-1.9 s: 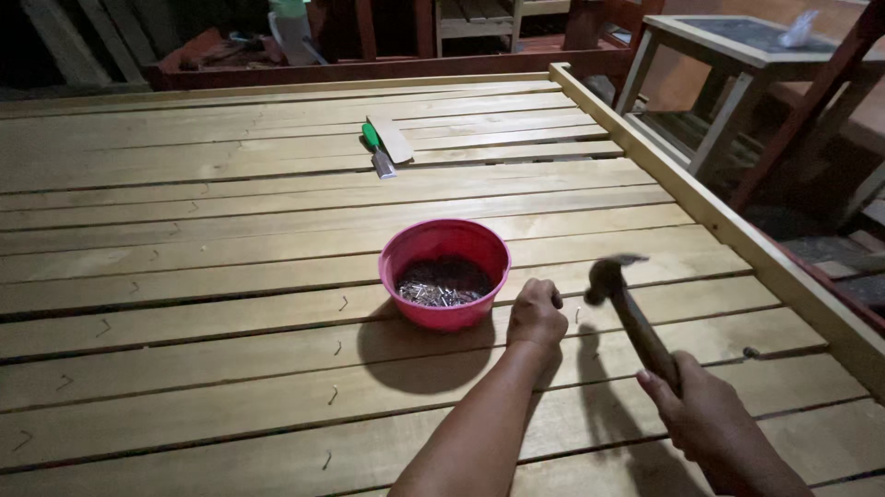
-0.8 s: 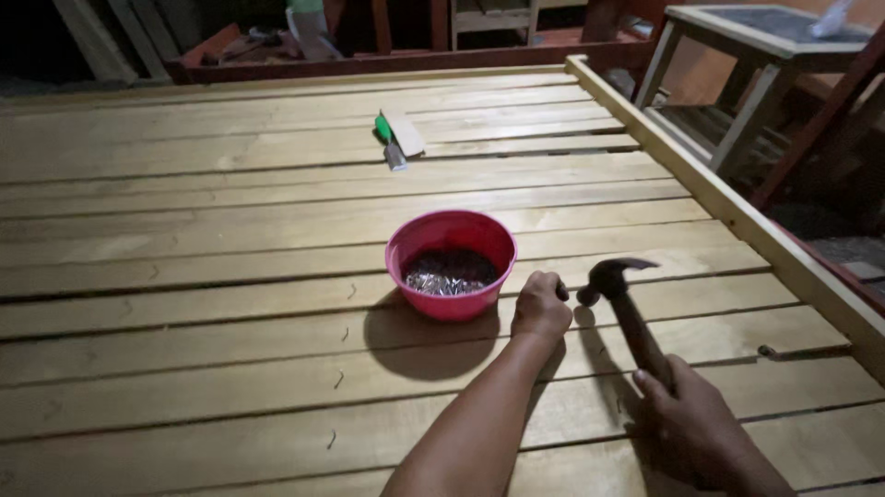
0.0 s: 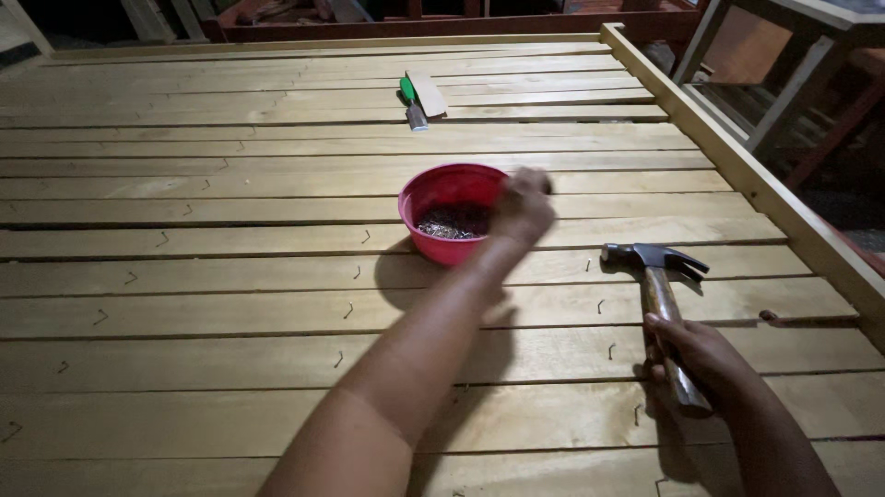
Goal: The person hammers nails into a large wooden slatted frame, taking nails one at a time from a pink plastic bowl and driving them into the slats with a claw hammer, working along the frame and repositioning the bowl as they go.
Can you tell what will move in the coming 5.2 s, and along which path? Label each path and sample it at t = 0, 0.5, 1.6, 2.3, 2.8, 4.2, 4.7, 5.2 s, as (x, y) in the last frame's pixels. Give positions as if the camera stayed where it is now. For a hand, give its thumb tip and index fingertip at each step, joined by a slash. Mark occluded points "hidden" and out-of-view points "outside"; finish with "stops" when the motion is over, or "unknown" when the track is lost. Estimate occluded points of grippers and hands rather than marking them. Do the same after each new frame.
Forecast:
small metal nail: hidden hidden hidden hidden hidden (487, 189) (592, 216) (576, 237)
left hand: (540, 190)/(547, 186) (498, 221)/(489, 208) (463, 216)/(448, 209) (483, 224)/(468, 213) (483, 205)/(484, 202) (485, 181)/(485, 183) (587, 211)/(591, 208) (577, 232)/(579, 232)
right hand: (654, 318)/(651, 340) (646, 318)/(645, 342) (650, 325)/(646, 346) (650, 322)/(651, 353) (650, 326)/(652, 352) (648, 325)/(648, 349) (648, 330)/(648, 357) (648, 334)/(653, 359)

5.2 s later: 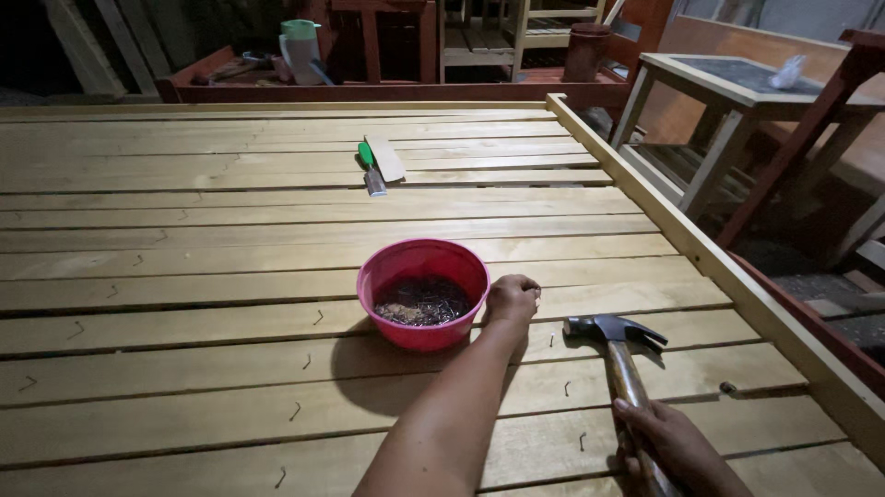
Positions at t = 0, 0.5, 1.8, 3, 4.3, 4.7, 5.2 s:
claw hammer with wooden handle: (626, 381) (630, 381) (605, 314) (597, 328) (604, 320) (604, 332) (635, 347)
left hand: (538, 291)/(540, 291) (537, 292)/(538, 293) (550, 304)/(550, 303) (533, 305)/(533, 300) (527, 309)/(532, 308) (525, 308)/(529, 309) (521, 276)/(529, 269)
right hand: (616, 398)/(623, 424) (621, 400)/(626, 427) (593, 347)/(614, 347) (589, 359)/(604, 365) (595, 351)/(609, 354) (598, 364)/(612, 369) (630, 358)/(622, 374)

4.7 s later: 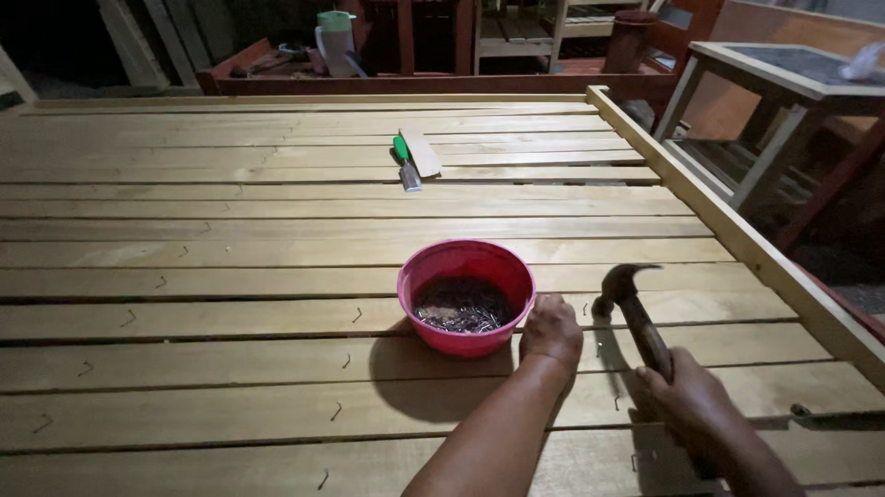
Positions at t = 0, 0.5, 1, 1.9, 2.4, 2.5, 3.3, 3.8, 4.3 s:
claw hammer with wooden handle: (647, 340) (679, 356) (678, 355) (681, 359) (681, 359) (680, 359) (678, 327) (712, 307) (788, 296)
pink plastic bowl of nails: (466, 297) (466, 297) (466, 297) (466, 297) (466, 297) (466, 297) (477, 291) (562, 314) (686, 344)
left hand: (561, 311)/(565, 311) (559, 277)/(567, 270) (499, 311)/(480, 286) (494, 265)/(494, 261) (486, 262)/(500, 252) (493, 260)/(503, 254) (432, 278)/(437, 278) (506, 282)/(511, 282) (634, 300)/(629, 304)
right hand: (640, 373)/(655, 378) (674, 367)/(664, 384) (674, 366)/(660, 380) (679, 365)/(665, 381) (680, 365)/(665, 381) (677, 365)/(663, 382) (668, 337)/(662, 359) (706, 311)/(687, 328) (775, 311)/(759, 324)

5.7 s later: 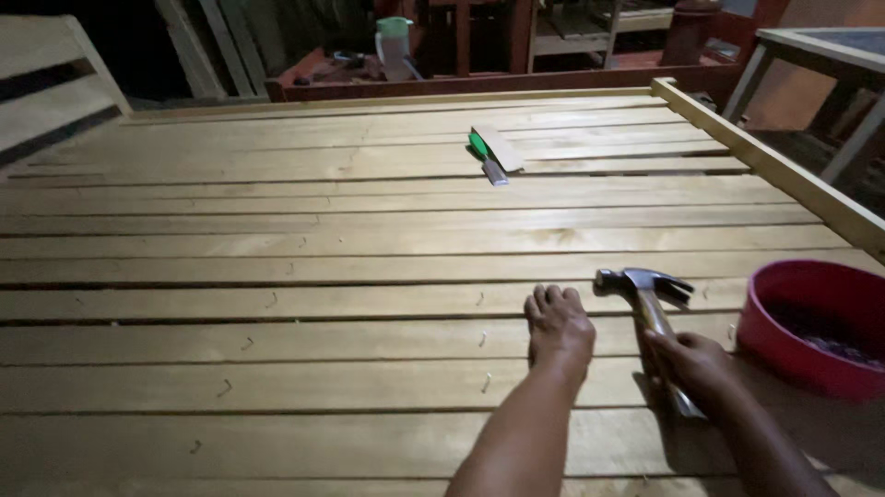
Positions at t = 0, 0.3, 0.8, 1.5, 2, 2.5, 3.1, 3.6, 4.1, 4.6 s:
claw hammer with wooden handle: (657, 324) (661, 326) (666, 336) (663, 336) (662, 339) (588, 304) (529, 277) (520, 280) (518, 280) (513, 279)
left hand: (569, 331)/(563, 298) (577, 326)/(569, 300) (574, 297)/(578, 299) (476, 272)/(476, 271) (477, 272)/(476, 273) (480, 272)/(481, 273) (486, 271)/(481, 273) (477, 274)/(477, 277) (463, 280)/(464, 282) (465, 282)/(465, 283)
right hand: (651, 335)/(654, 350) (658, 336)/(660, 352) (662, 346)/(665, 364) (660, 348)/(664, 370) (660, 353)/(666, 372) (586, 335)/(594, 319) (523, 293)/(532, 301) (515, 298)/(527, 306) stops

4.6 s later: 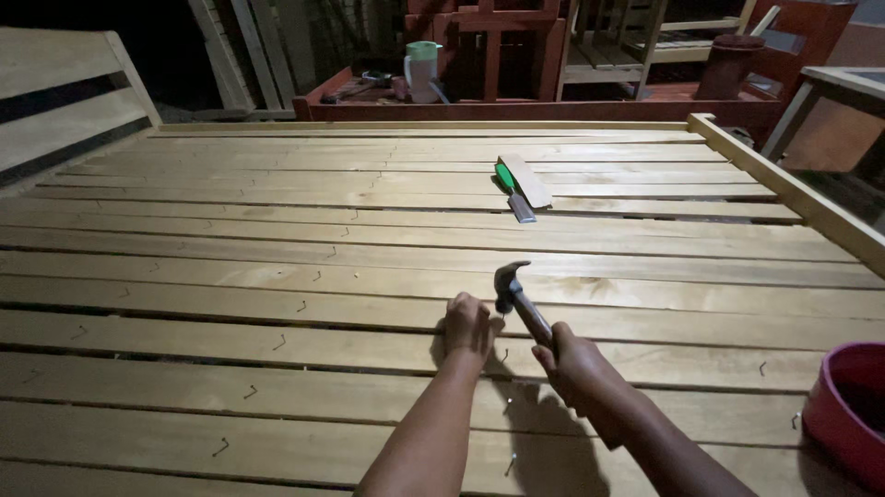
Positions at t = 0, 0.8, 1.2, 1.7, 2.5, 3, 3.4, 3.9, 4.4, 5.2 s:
claw hammer with wooden handle: (536, 326) (583, 337) (664, 359) hidden hidden hidden hidden hidden hidden hidden
left hand: (482, 318)/(482, 319) (478, 314)/(483, 311) (633, 299)/(621, 288) (871, 443)/(860, 432) outside (884, 412)/outside (877, 414)/outside (873, 411)/outside (878, 389)/outside (856, 466)/(855, 453)
right hand: (532, 350)/(545, 355) (577, 340)/(575, 356) (672, 356)/(647, 367) unknown

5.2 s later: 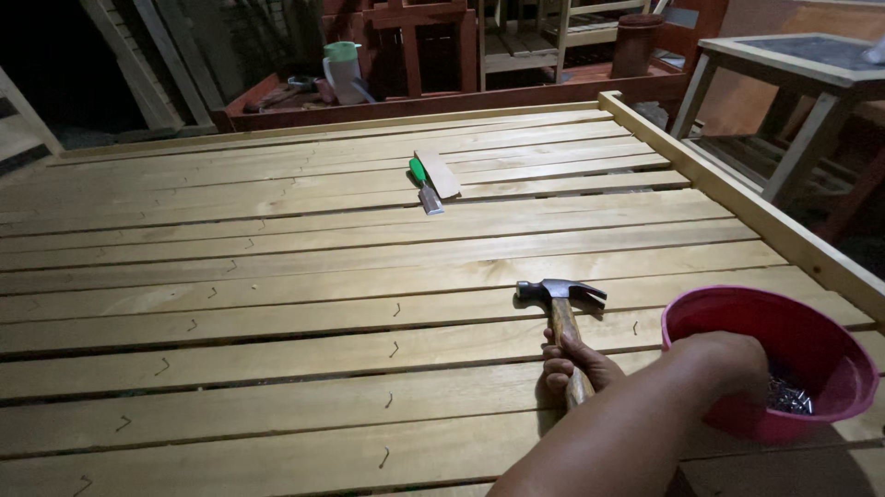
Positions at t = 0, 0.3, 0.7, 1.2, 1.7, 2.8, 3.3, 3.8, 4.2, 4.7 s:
claw hammer with wooden handle: hidden hidden hidden hidden (558, 323) (504, 328) (504, 324) (452, 266) (453, 288) (452, 259)
small metal nail: hidden hidden (763, 343) (615, 249) (409, 281) (423, 282) stops
left hand: (745, 404)/(747, 392) (755, 392)/(755, 377) (764, 345)/(766, 338) (614, 245)/(612, 238) (411, 277)/(409, 276) (419, 280)/(419, 280) (425, 281)/(422, 281) (420, 279)/(418, 281) (421, 279)/(421, 282) (408, 292)/(414, 288)

